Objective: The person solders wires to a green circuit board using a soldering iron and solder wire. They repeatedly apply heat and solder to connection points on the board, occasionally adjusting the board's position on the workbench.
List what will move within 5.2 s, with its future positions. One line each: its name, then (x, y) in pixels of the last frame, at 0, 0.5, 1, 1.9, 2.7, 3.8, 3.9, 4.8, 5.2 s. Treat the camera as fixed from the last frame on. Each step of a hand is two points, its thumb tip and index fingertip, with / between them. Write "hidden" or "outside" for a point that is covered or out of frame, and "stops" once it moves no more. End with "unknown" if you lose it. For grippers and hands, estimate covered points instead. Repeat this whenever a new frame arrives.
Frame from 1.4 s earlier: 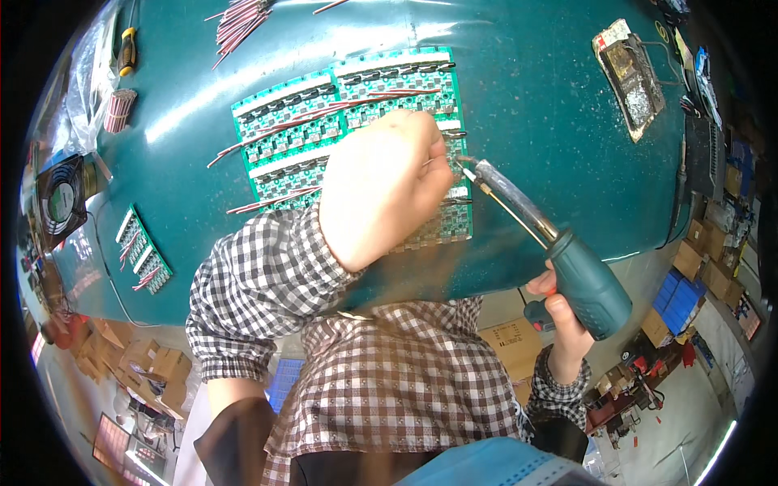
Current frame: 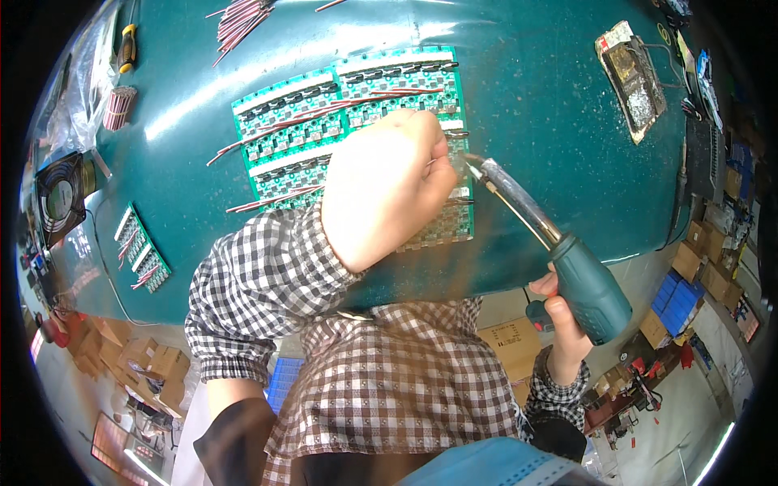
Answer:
teal soldering gun: (579, 271) (573, 269) (592, 274) (678, 323) (649, 283) (631, 240) (632, 239) (627, 222) (625, 214)
left hand: (434, 162)/(428, 152) (432, 156)/(428, 154) (432, 157)/(428, 155) (392, 115)/(385, 108) (397, 103)/(390, 95) (421, 153)/(415, 144) (420, 152)/(412, 144) (407, 142)/(400, 135) (408, 142)/(401, 136)
right hand: (546, 299)/(557, 260) (526, 306)/(564, 254) (564, 303)/(566, 262) (682, 330)/(676, 295) (663, 293)/(646, 260) (641, 251)/(617, 223) (641, 249)/(616, 221) unknown

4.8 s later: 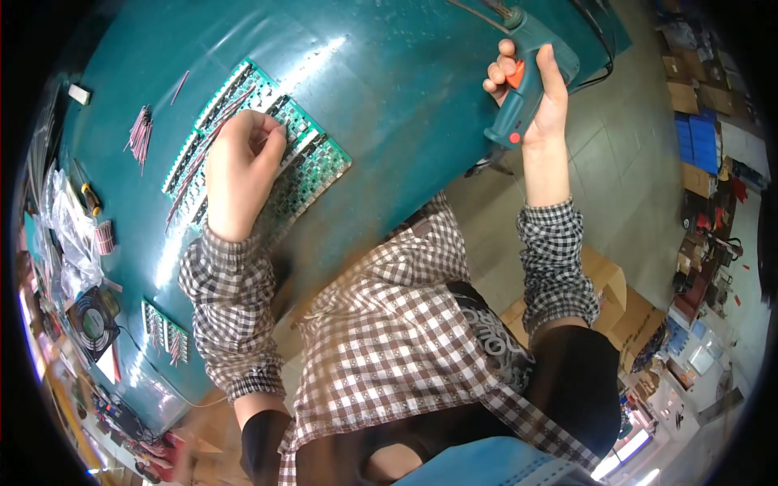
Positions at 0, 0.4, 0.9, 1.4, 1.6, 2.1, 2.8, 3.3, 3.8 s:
teal soldering gun: (540, 49) (531, 44) (532, 44) (559, 64) (566, 99) (523, 124) (491, 131) (491, 136) (494, 144)
left hand: (276, 132)/(272, 132) (278, 132)/(272, 132) (276, 133)/(271, 133) (275, 138)/(269, 135) (274, 138)/(266, 134) (280, 146)/(271, 141) (286, 147)/(273, 142) (288, 146)/(275, 141) unknown

